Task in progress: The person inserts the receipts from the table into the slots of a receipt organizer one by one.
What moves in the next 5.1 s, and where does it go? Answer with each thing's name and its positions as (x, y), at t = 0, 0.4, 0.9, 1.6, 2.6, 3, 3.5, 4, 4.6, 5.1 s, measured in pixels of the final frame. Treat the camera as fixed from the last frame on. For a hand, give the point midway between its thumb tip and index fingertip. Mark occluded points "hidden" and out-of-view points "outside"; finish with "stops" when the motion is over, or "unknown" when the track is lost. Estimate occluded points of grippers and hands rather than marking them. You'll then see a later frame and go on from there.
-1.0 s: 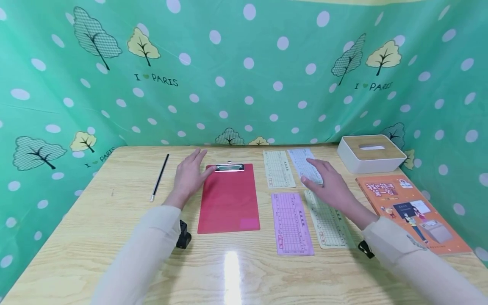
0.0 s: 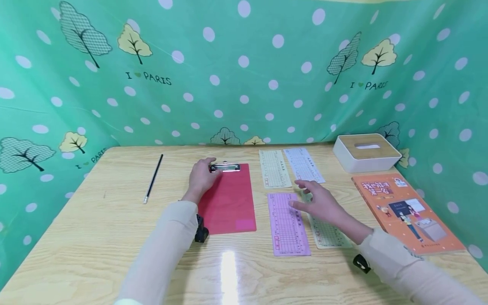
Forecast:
red clipboard with metal clip: (226, 198) (227, 199) (227, 198) (229, 202) (229, 203) (229, 203) (226, 204) (227, 207) (223, 208) (218, 226)
pink receipt: (288, 224) (288, 224) (288, 223) (287, 224) (284, 223) (287, 222) (285, 210) (274, 211) (257, 214) (244, 219)
left hand: (214, 165) (216, 167) (216, 167) (216, 172) (221, 171) stops
right hand: (291, 192) (290, 196) (291, 206) (286, 207) (284, 205) (284, 206) (283, 205) (270, 206) (256, 214) (252, 222)

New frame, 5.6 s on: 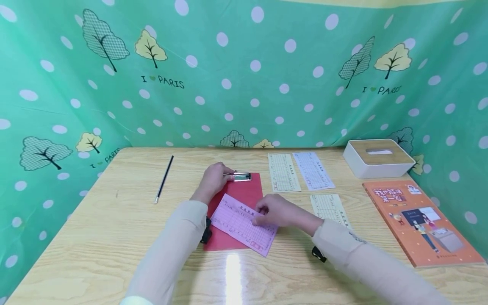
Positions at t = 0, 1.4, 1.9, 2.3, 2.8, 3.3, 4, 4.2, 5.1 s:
red clipboard with metal clip: (223, 237) (241, 240) (241, 239) (242, 232) (241, 220) (241, 216) stops
pink receipt: (244, 224) (244, 220) (245, 217) (242, 210) (240, 199) (240, 195) (239, 193) stops
right hand: (253, 225) (249, 211) (254, 217) (252, 206) (253, 196) (255, 193) (254, 185) stops

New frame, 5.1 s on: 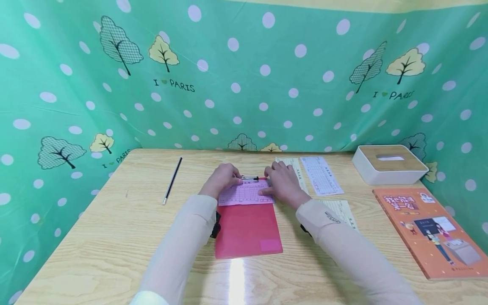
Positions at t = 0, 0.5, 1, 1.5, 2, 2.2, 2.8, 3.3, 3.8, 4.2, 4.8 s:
right hand: (260, 186) (259, 184) (255, 190) (256, 190) (257, 190) (257, 190) (253, 198) (250, 199) (249, 199) (250, 200) (248, 203)

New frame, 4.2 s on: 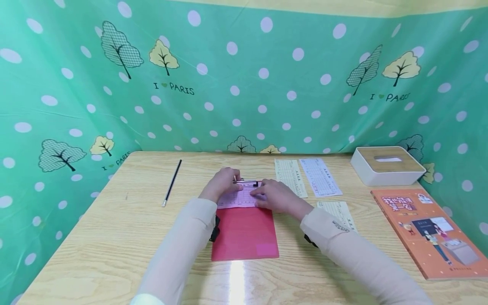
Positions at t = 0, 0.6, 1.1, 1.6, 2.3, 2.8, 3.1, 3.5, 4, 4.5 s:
pale green receipt: (337, 213) (337, 213) (337, 213) (337, 213) (337, 213) (337, 213) (337, 213) (337, 213) (337, 213) (343, 231)
right hand: (250, 201) (247, 205) (248, 205) (248, 205) (247, 205) (253, 203) (270, 197) (309, 194) (350, 211) (349, 225)

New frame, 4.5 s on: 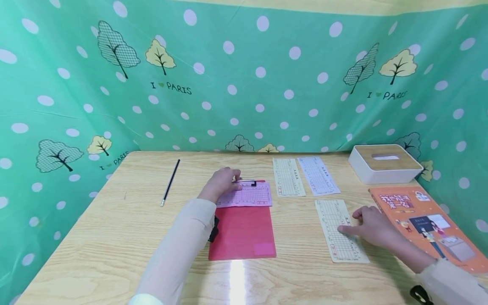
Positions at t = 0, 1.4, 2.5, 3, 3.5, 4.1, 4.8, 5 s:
red clipboard with metal clip: (242, 217) (243, 218) (242, 221) (240, 243) (242, 240) (242, 230) (242, 226) (242, 226)
pale green receipt: (340, 230) (342, 233) (281, 213) (250, 218) (244, 216) (245, 208) (244, 204) (243, 204)
right hand: (346, 223) (343, 229) (289, 212) (259, 216) (255, 210) (255, 197) stops

